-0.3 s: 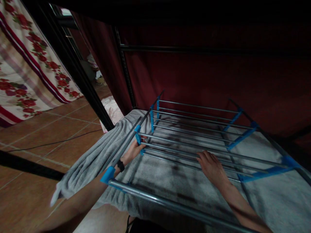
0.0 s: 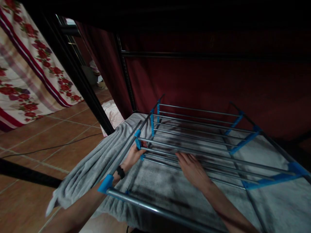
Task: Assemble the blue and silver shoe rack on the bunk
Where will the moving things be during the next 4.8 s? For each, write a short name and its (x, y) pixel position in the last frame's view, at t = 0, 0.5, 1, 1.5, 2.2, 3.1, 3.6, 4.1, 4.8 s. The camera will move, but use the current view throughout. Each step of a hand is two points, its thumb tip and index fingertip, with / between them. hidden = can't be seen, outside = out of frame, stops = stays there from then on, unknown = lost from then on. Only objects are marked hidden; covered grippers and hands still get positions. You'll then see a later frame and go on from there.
left hand: (147, 149)/(146, 146) (149, 145)/(146, 148) (149, 144)/(146, 149) (150, 143)/(146, 148) (149, 142)/(145, 149) (148, 143)/(145, 147) (147, 149)/(146, 145) (147, 155)/(146, 154) (147, 153)/(147, 152)
right hand: (183, 162)/(176, 155) (165, 156)/(159, 151) (164, 156)/(160, 151) (162, 155)/(159, 152) (160, 156)/(158, 151) (163, 154)/(164, 156) (170, 167)/(162, 161) (176, 165)/(175, 166) (175, 164)/(176, 165)

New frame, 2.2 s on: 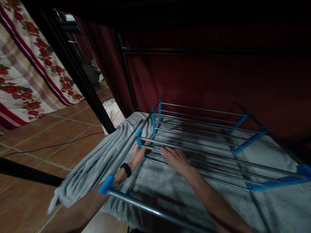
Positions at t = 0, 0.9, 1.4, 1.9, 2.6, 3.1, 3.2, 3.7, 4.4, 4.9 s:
left hand: (150, 142)/(147, 148) (149, 142)/(146, 147) (148, 148)/(147, 144) (148, 155)/(148, 153) (148, 152)/(148, 151) (149, 152)/(148, 152) stops
right hand: (162, 155)/(159, 151) (164, 154)/(166, 155) (172, 167)/(164, 161) (178, 165)/(177, 166) (177, 164)/(178, 165) (177, 165)/(175, 162) (176, 166)/(175, 159) (176, 164)/(177, 165) (176, 167)/(176, 159) (182, 165)/(184, 165)

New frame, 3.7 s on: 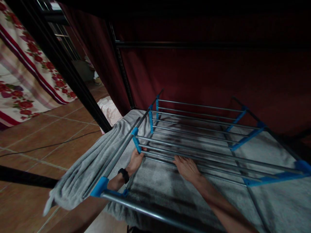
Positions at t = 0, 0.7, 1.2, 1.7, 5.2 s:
blue and silver shoe rack: (189, 148) (191, 147) (188, 143) (192, 147) (189, 140)
left hand: (146, 150)/(146, 151) (147, 150)/(145, 150) (148, 149)/(145, 149) (148, 151)/(146, 150) (225, 178)/(233, 177)
right hand: (175, 162)/(175, 163) (174, 165)/(174, 157) (180, 163)/(182, 163) (181, 164)/(183, 163) (248, 190)/(243, 182)

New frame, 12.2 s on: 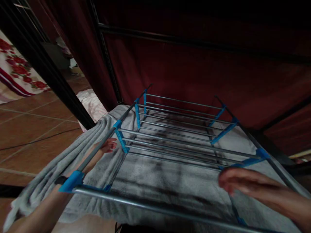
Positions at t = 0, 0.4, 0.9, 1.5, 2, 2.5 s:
left hand: (115, 144)/(116, 140) (127, 157)/(129, 151) (129, 155)/(130, 154) (132, 155)/(132, 153) stops
right hand: (228, 181)/(217, 177) (165, 171)/(155, 162) (154, 160)/(150, 159) (154, 160)/(152, 160) (153, 160)/(149, 159) (153, 160)/(148, 157)

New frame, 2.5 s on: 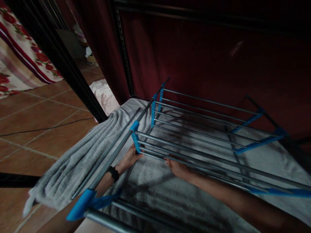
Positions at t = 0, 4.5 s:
blue and silver shoe rack: (189, 144) (194, 146)
right hand: (166, 163)/(160, 159) (272, 213)/(256, 194)

